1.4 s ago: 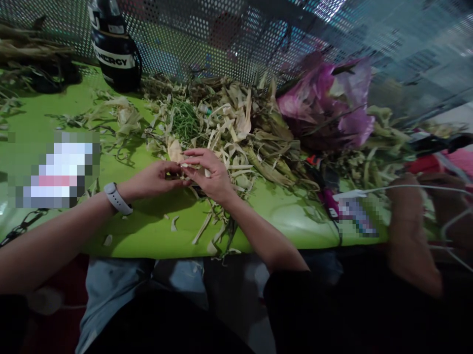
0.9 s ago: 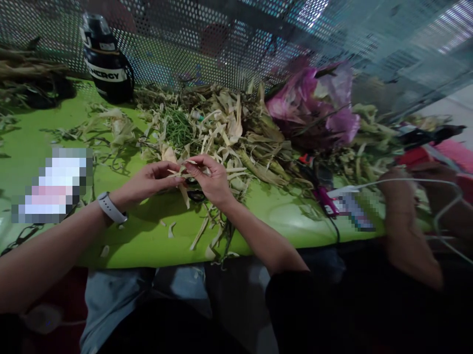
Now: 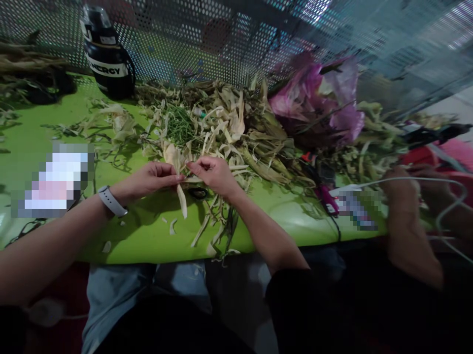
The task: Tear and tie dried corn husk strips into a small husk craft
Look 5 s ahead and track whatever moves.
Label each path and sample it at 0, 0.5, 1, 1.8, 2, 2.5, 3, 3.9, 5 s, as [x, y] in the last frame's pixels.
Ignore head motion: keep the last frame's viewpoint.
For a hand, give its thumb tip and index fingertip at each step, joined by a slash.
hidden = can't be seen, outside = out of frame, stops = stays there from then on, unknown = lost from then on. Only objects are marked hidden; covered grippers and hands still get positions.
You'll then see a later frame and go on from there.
pale dried corn husk strip: [182, 185] [177, 177] [175, 154] [167, 156] [170, 160] [179, 164] [183, 159] [177, 169] [173, 165]
left hand: [184, 181]/[179, 188] [181, 173]/[180, 172] [157, 142]/[162, 145] [177, 160]/[175, 160] [179, 164]/[176, 168] [179, 174]/[179, 177] [181, 168]/[178, 171] [177, 175]/[176, 174] unknown
right hand: [188, 162]/[194, 171] [186, 173]/[190, 176] [195, 160]/[187, 168] [175, 175]/[182, 184] [178, 173]/[183, 175] [184, 166]/[190, 169] [184, 165]/[190, 159] [182, 170]/[181, 171] [179, 177]/[173, 176]

